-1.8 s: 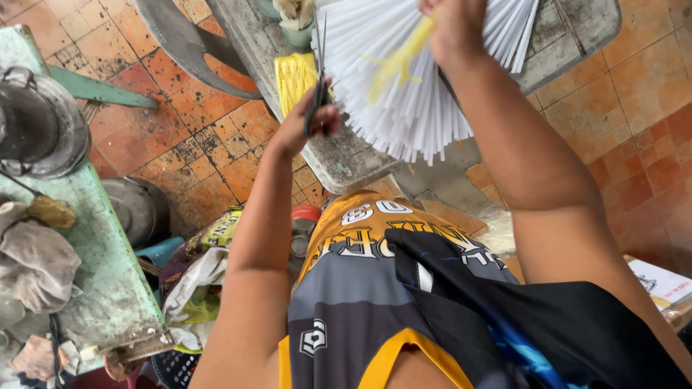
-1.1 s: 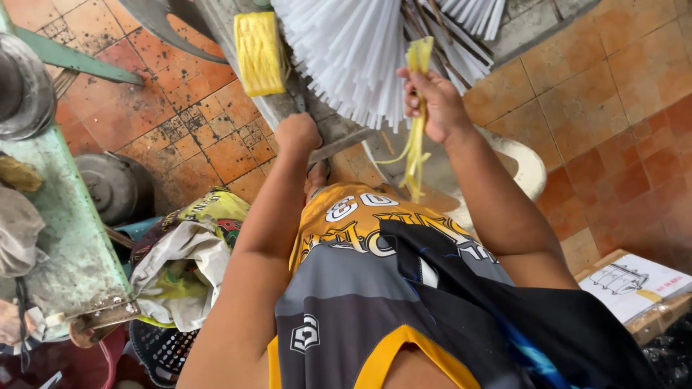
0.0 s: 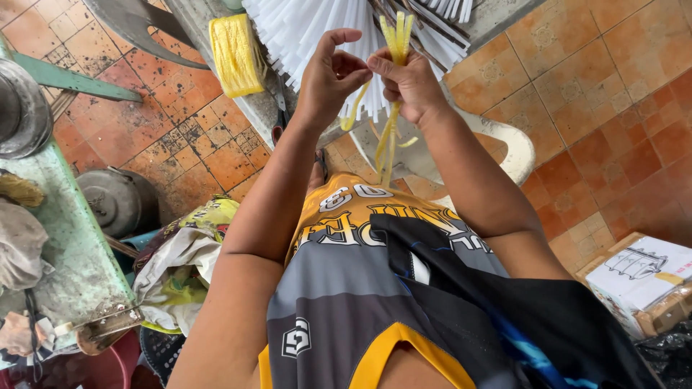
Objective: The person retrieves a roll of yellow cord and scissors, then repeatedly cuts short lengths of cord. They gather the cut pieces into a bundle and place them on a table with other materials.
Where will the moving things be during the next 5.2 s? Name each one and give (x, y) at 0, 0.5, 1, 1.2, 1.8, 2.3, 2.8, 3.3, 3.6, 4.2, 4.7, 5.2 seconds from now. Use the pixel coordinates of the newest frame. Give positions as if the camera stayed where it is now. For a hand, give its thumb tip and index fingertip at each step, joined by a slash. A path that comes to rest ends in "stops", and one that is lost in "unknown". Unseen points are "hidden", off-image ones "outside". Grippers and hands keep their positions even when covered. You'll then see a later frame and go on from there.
bundle of cut yellow cord strips: (394, 89) (392, 74) (385, 69) (386, 64) (400, 58) (377, 70) (375, 68) (376, 67) (374, 60) (386, 57) (412, 48) (454, 32)
left hand: (371, 73)/(359, 38) (361, 59)/(352, 35) (350, 53)/(342, 33) (349, 65)/(349, 47) (325, 140)/(326, 140) (325, 55)/(318, 57) (334, 53)/(329, 43) (329, 35)/(325, 31) (349, 47)/(341, 41) (366, 37)/(356, 32) outside/(285, 4) (333, 23)/(332, 17)
right hand: (370, 61)/(376, 61) (367, 33)/(369, 20) (352, 37)/(354, 35) (355, 27)/(361, 25) (378, 5)/(393, 8) (342, 53)/(358, 36) (341, 44)/(346, 44) (342, 45)/(354, 24) (347, 32)/(351, 29) (359, 26)/(364, 19) outside outside

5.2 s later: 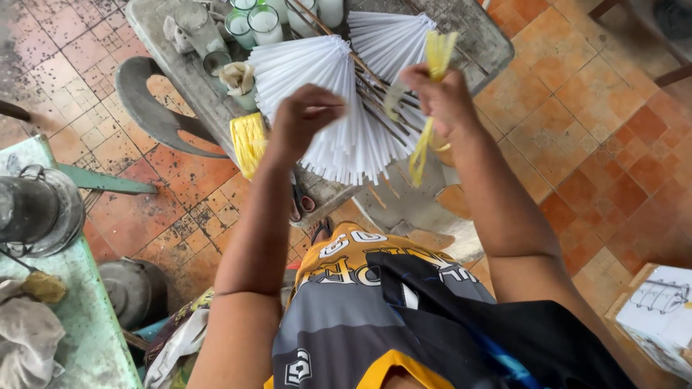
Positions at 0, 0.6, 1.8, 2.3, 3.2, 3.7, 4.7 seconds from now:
bundle of cut yellow cord strips: (431, 106) (394, 115) (387, 124) (368, 125) (374, 125) (507, 92) (370, 102)
left hand: (338, 110)/(337, 106) (371, 123)/(354, 71) (354, 68)/(357, 71) (339, 95)/(329, 77) (319, 101)/(322, 97) (184, 107)/(191, 113) (321, 78)/(335, 85)
right hand: (408, 76)/(411, 79) (362, 93)/(364, 88) (384, 85)/(366, 89) (347, 106)/(351, 99) (353, 96)/(351, 97) (496, 54)/(503, 57) (353, 68)/(339, 82)

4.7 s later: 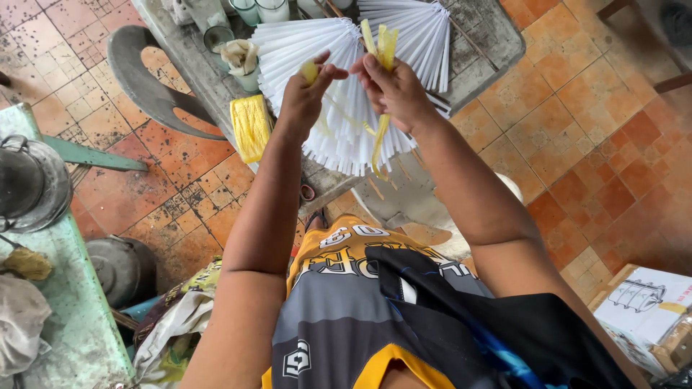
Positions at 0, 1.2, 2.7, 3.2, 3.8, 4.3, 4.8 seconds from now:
bundle of cut yellow cord strips: (383, 95) (395, 92) (385, 105) (463, 75) (358, 92) (359, 93) (361, 97)
left hand: (333, 66)/(346, 73) (370, 74)/(366, 77) (329, 68)/(328, 65) (272, 60)/(271, 68) (357, 80)/(353, 55) (363, 86)/(357, 45) (349, 61)/(360, 72)
right hand: (369, 58)/(352, 72) (367, 64)/(369, 64) (370, 67)/(373, 65) (432, 54)/(438, 46) (356, 70)/(359, 69) (358, 68)/(365, 65) (379, 72)/(361, 89)

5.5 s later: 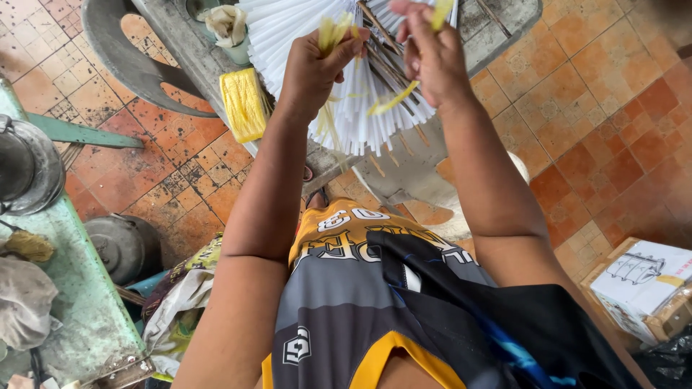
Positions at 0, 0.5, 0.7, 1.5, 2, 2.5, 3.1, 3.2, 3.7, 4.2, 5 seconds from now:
bundle of cut yellow cord strips: (331, 78) (330, 87) (328, 86) (330, 90) (329, 90) (326, 93) (325, 94) (325, 95) (191, 97) (307, 82) (324, 84)
left hand: (361, 44)/(366, 40) (365, 55)/(364, 49) (360, 51)/(355, 45) (356, 50)/(353, 59) (357, 53)/(347, 45) (355, 54)/(357, 48) (354, 56)/(356, 56) (350, 52)/(351, 54) (148, 59)/(160, 53) (342, 64)/(331, 20) (335, 41)/(350, 44)
right hand: (413, 20)/(396, 15) (368, 40)/(376, 42) (372, 37)/(384, 35) (366, 49)/(370, 39) (366, 45)/(379, 23) (366, 53)/(369, 39) (361, 52)/(365, 52) (362, 51)/(366, 50) (544, 4)/(545, 8) (371, 59)/(366, 47) (386, 36)/(364, 53)

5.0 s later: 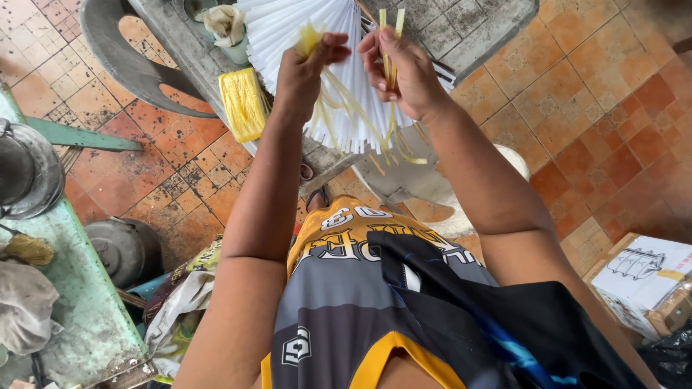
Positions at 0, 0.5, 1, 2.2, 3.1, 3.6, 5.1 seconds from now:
bundle of cut yellow cord strips: (322, 82) (338, 85) (334, 85) (336, 89) (199, 93) (330, 83) (336, 83)
left hand: (332, 39)/(348, 42) (364, 41)/(366, 46) (365, 46)/(360, 54) (370, 59)/(366, 61) (216, 57)/(215, 57) (367, 59)/(362, 57) (362, 40)/(360, 45)
right hand: (384, 33)/(362, 51) (374, 47)/(359, 66) (359, 61)/(367, 58) (369, 39)/(392, 14) (508, 4)/outside (382, 29)/(381, 31) (361, 59)/(370, 48)

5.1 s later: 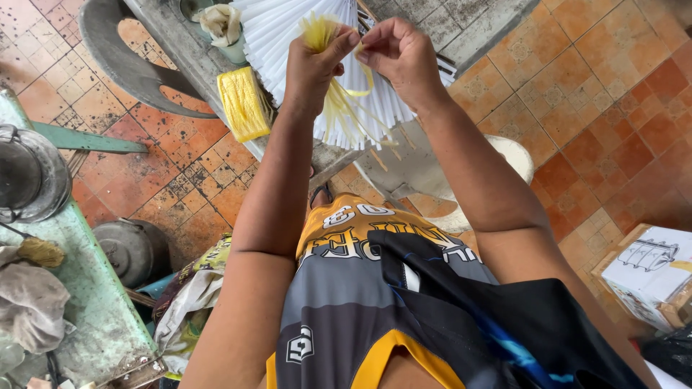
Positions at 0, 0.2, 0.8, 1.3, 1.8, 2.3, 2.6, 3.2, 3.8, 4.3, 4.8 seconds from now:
bundle of cut yellow cord strips: (332, 80) (332, 84) (331, 84) (333, 86) (335, 86) (224, 92) (335, 80) (341, 78) (361, 63) (414, 108) (475, 127)
left hand: (358, 36)/(356, 41) (360, 46)/(356, 48) (358, 45)/(355, 48) (366, 52)/(355, 35) (328, 37)/(329, 33) (235, 60)/(231, 52) (371, 67)/(355, 41) (383, 73)/(363, 14) (372, 18)/(390, 36) (406, 44)/(410, 73) (465, 59)/(464, 95)
right hand: (356, 55)/(366, 44) (358, 54)/(372, 34) (361, 40)/(361, 34) (364, 41)/(378, 12) (397, 25)/(401, 23) (509, 20)/(523, 11) (384, 60)/(383, 42) (359, 50)/(364, 42) (341, 111)/(358, 36) (426, 146)/(421, 139) (477, 169)/(475, 163)

